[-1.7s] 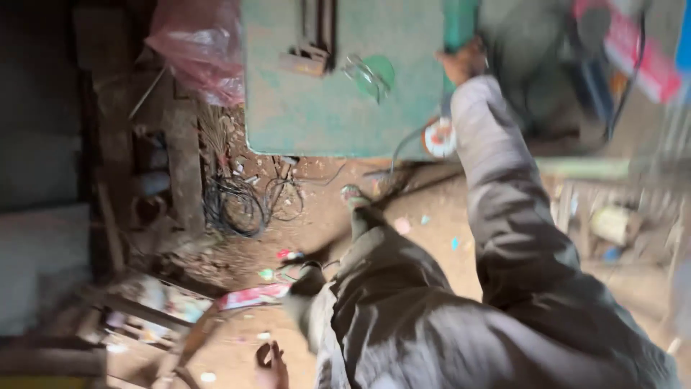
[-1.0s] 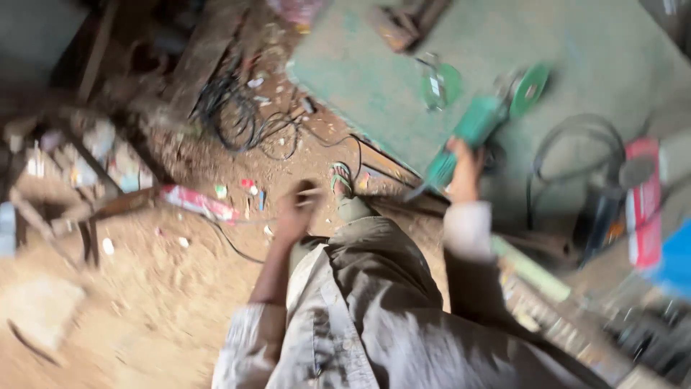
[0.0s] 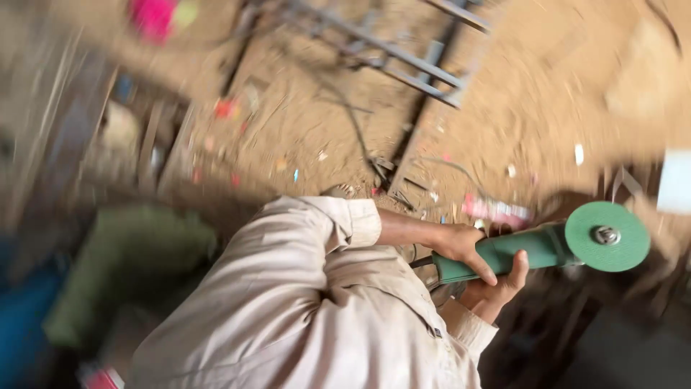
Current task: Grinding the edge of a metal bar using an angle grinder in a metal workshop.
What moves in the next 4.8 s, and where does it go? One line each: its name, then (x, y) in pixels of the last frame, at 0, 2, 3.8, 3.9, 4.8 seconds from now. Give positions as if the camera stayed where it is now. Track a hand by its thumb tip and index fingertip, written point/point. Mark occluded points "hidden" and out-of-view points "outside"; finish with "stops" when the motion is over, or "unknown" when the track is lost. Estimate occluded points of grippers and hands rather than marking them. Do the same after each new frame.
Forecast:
green angle grinder: (540, 247) hidden hidden hidden (186, 214)
left hand: (488, 272)/(479, 258) outside (213, 365)/(223, 358) (225, 388)/(247, 374) (120, 341)/(127, 248)
right hand: (523, 244)/(513, 221) (152, 44)/(43, 48) unknown

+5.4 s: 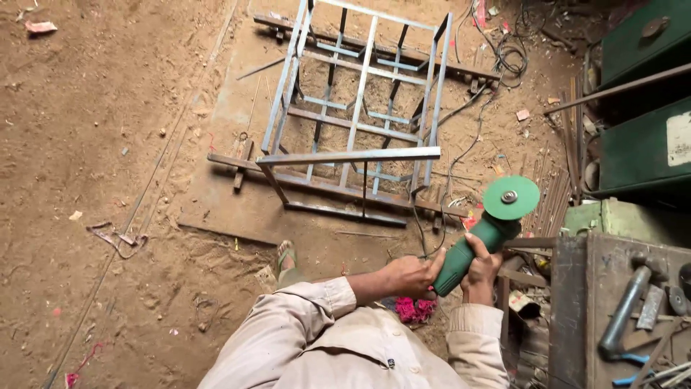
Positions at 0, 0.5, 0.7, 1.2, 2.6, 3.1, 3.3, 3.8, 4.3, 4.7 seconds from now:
green angle grinder: (485, 236) (500, 244) (507, 252) (534, 342) (539, 385) (528, 354) (514, 364) (483, 357) (479, 351) (482, 340)
long steel bar: (349, 157) (349, 157) (349, 157) (428, 132) (421, 169) (407, 172) (404, 174) (406, 175) (406, 175) (392, 186)
left hand: (433, 294)/(438, 248) (363, 258)/(353, 238) (335, 234)/(328, 214) (371, 199)/(380, 162) (387, 199)/(386, 183) (382, 187)/(384, 181) (384, 187)/(385, 180) (389, 181)/(394, 174) (394, 179)/(403, 172) (395, 190)/(399, 177)
right hand: (468, 235)/(477, 227) (489, 242)/(484, 237) (501, 247)/(490, 238) (522, 340)/(512, 329) (523, 374)/(522, 378) (514, 342)/(519, 347) (500, 352)/(503, 354) (470, 344)/(477, 352) (468, 338)/(471, 346) (471, 326)/(474, 335)

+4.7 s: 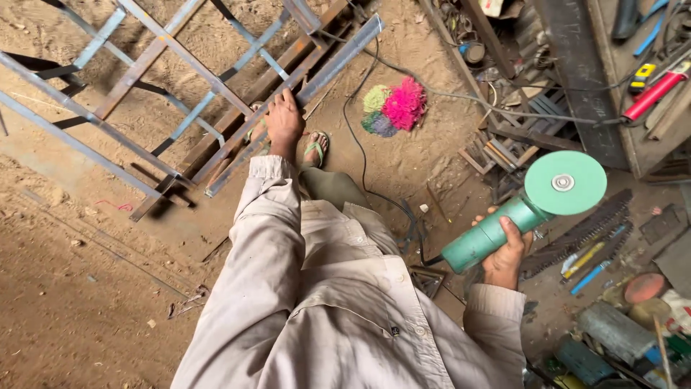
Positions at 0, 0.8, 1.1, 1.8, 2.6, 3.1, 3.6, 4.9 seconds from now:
green angle grinder: (520, 214) (518, 201) (533, 170) (549, 155) (525, 141) (515, 128) (457, 105) (496, 120)
long steel bar: (295, 102) (274, 90) stops
left hand: (303, 111)/(288, 95) (330, 140)/(318, 122) (420, 230)/(430, 181) (441, 212)/(457, 167) (433, 199)/(446, 158) (435, 193)/(441, 152) (417, 164)/(410, 133) (442, 186)/(439, 150)
right hand: (503, 219)/(509, 204) (499, 204)/(508, 188) (508, 184)/(514, 155) (523, 171)/(518, 148) (500, 161)/(496, 142) (493, 153)/(492, 131) (440, 141)/(430, 118) (475, 141)/(483, 116)

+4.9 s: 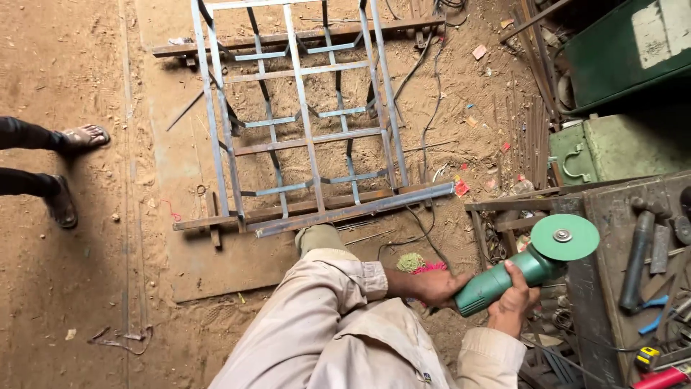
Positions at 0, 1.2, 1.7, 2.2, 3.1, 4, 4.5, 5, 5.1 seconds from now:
green angle grinder: (525, 268) (486, 267) (480, 256) (480, 257) (480, 242) stops
long steel bar: (354, 211) (361, 236) stops
left hand: (457, 310)/(470, 278) (385, 227)/(388, 215) (387, 232)/(390, 218) (390, 223)/(393, 215) (385, 220)/(384, 211) (385, 218)/(386, 211) (386, 220)/(385, 221) stops
right hand: (509, 264)/(517, 259) (468, 269)/(492, 265) (462, 259)/(485, 254) (463, 260)/(492, 258) (463, 247)/(492, 244) stops

